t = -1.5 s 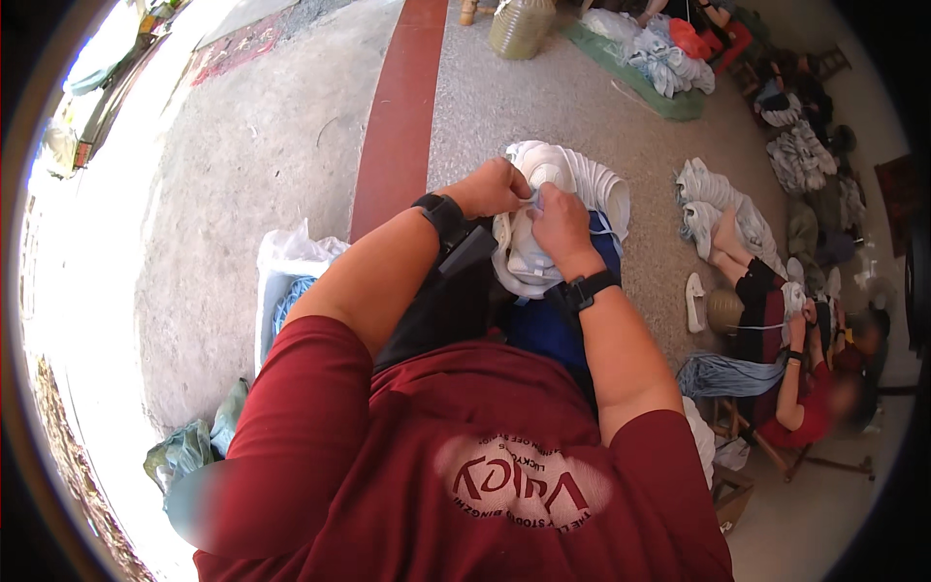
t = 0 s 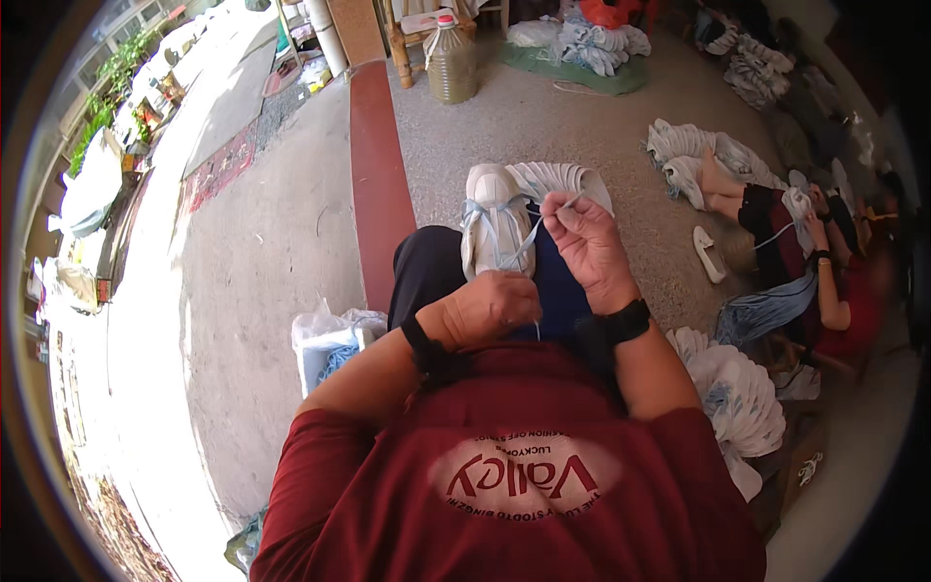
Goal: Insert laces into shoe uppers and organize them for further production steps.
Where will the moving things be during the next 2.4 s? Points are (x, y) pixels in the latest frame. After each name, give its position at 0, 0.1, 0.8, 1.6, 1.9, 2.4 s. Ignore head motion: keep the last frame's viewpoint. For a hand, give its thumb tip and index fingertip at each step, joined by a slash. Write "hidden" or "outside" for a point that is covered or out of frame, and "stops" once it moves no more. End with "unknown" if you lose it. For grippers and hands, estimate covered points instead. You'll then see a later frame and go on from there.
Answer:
light blue shoelace: (524, 242) (522, 248) (497, 234) (515, 147) (603, 119) (350, 230)
left hand: (526, 313)/(535, 311) (539, 329)/(549, 326) (493, 204)/(498, 197) (521, 276)/(530, 255) (515, 273)/(528, 256) (542, 287)/(520, 286)
right hand: (574, 200)/(566, 198) (555, 210)/(548, 208) (499, 215)/(494, 223) (557, 28)/(560, 52) (833, 162)/(818, 167) (442, 131)/(412, 101)

